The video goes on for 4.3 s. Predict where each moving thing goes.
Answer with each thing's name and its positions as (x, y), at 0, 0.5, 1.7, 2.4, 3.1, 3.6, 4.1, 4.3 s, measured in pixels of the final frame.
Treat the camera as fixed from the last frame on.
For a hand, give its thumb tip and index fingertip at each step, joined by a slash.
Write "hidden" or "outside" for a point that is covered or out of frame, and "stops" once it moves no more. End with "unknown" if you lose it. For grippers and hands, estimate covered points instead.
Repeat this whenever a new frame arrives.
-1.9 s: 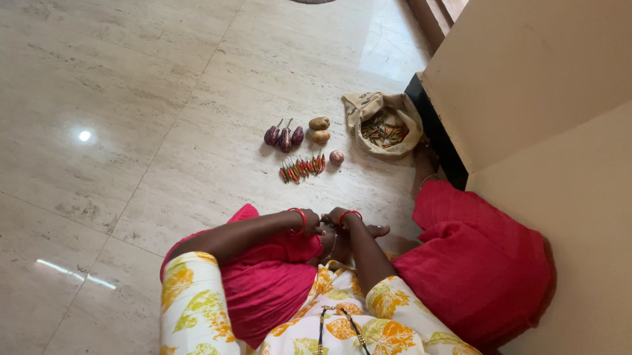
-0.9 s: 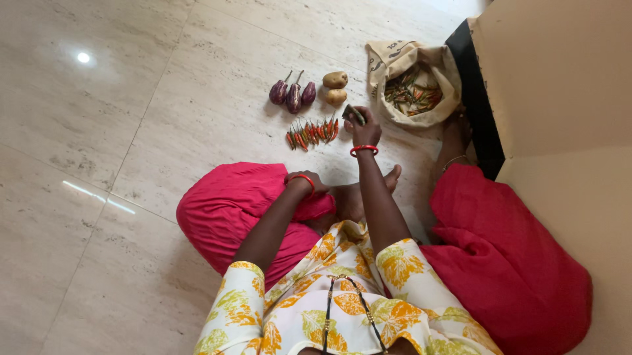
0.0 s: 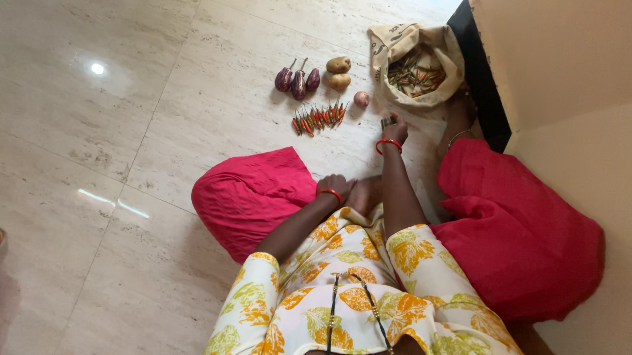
small pink onion: (361, 100) (350, 101) (351, 79) stops
red chili: hidden hidden hidden hidden hidden hidden (425, 60) (410, 68)
left hand: (356, 180)/(342, 187) (319, 171)/(302, 165) (334, 156)/(328, 157) (332, 158)/(328, 157) (332, 162)/(330, 158) (331, 152)/(330, 150) (314, 168)/(311, 163) (321, 179)/(314, 173)
right hand: (393, 116)/(393, 106) (346, 112)/(359, 89) (403, 95)/(405, 84) (408, 86)/(410, 84) (407, 60)/(408, 55) (426, 49)/(430, 40) (423, 61)/(419, 59) (412, 61)/(412, 58)

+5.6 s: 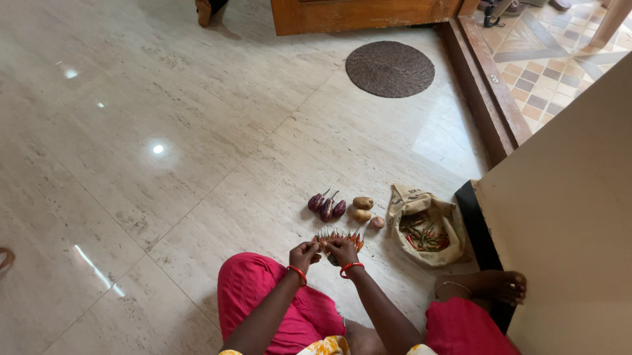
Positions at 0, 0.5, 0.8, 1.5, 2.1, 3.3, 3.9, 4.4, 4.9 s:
bunch of green chilies: (327, 248) (345, 247) (336, 241) (330, 249) (335, 246) (323, 244) (324, 245) (324, 243) (330, 242)
right hand: (323, 241)/(323, 243) (339, 234)/(344, 222) (341, 240)/(337, 228) (327, 249)/(322, 242) (328, 247)/(339, 242) (331, 250)/(322, 238) (331, 248)/(322, 236) (332, 250)/(326, 235) (330, 254)/(323, 237)

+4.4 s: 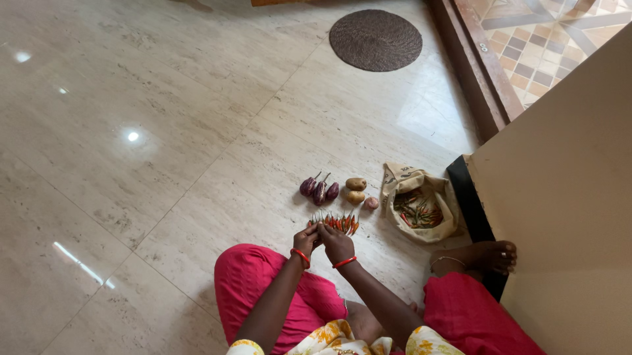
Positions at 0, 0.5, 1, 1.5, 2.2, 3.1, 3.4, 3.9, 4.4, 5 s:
bunch of green chilies: (318, 230) (324, 228) (330, 227) (335, 225) (321, 231) hidden hidden (319, 232) (317, 237) (321, 240)
left hand: (320, 228)/(322, 219) (318, 227)/(319, 219) (314, 225)/(317, 222) (323, 224)/(321, 224) (322, 223)/(322, 224) (307, 222)/(314, 217) (313, 224)/(316, 222) (305, 222)/(305, 220) (323, 233)/(323, 222) (325, 231)/(325, 224)
right hand: (327, 237)/(320, 222) (324, 241)/(316, 224) (321, 237)/(314, 227) (330, 229)/(335, 225) (330, 235)/(322, 219) (315, 251)/(310, 232) (317, 250)/(312, 233) (332, 235)/(321, 226) (328, 242)/(319, 230) (327, 240)/(321, 232)

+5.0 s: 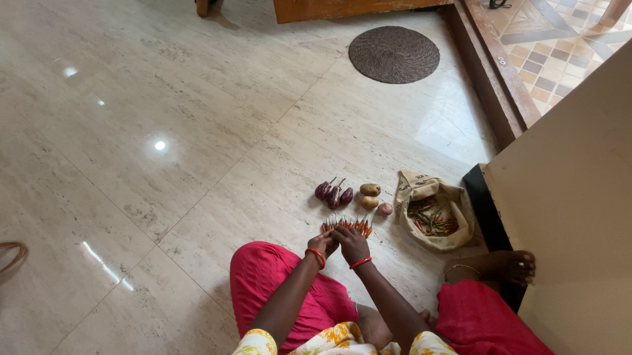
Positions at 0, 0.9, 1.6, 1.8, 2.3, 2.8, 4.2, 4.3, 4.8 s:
bunch of green chilies: (334, 239) (340, 243) (342, 244) (342, 244) (344, 245) hidden hidden hidden (351, 232)
right hand: (340, 239)/(333, 231) (340, 240)/(342, 239) (335, 238)/(341, 243) (330, 238)/(334, 239) (341, 231)/(338, 240) (376, 237)/(381, 240) (423, 230)/(423, 222) (426, 228)/(426, 221) (349, 235)/(349, 233)

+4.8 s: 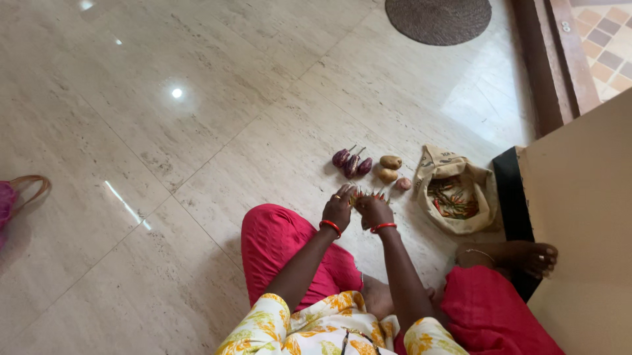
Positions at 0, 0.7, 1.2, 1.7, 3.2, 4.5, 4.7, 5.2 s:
bunch of green chilies: (358, 202) (369, 196) (351, 202) (343, 197) (350, 204) (365, 206) (391, 196) (350, 217)
left hand: (348, 206)/(352, 190) (352, 201)/(352, 197) (345, 193)/(346, 195) (342, 192)/(347, 194) (345, 194)/(351, 193) (360, 208)/(358, 197) (356, 207)/(354, 199) (355, 199)/(353, 198)
right hand: (356, 206)/(357, 203) (374, 192)/(377, 182) (348, 208)/(352, 192) (354, 204)/(346, 190) (345, 205)/(349, 196) (367, 194)/(360, 199) (395, 184)/(389, 185) (357, 197)/(348, 206)

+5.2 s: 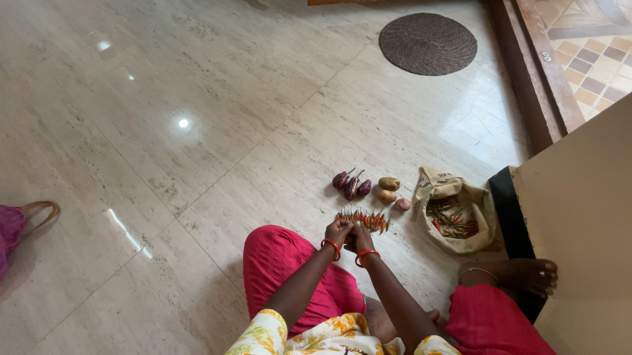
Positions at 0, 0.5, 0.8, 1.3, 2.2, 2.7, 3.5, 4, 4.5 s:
bunch of green chilies: (351, 239) (364, 236) (361, 231) (365, 231) (354, 220) (357, 224) (350, 230) (352, 233) (360, 235)
left hand: (354, 220)/(353, 220) (357, 229)/(357, 220) (347, 224)/(346, 221) (356, 226)/(354, 223) (356, 221)/(357, 219) (355, 224)/(352, 224) (349, 216)/(350, 218) (328, 205)/(327, 206) (360, 224)/(357, 225)
right hand: (356, 218)/(348, 228) (362, 219)/(358, 228) (357, 225)/(357, 234) (362, 223)/(362, 236) (352, 222)/(356, 211) (357, 226)/(359, 225) (351, 220)/(350, 235) (349, 225)/(350, 235) (364, 221)/(359, 221)

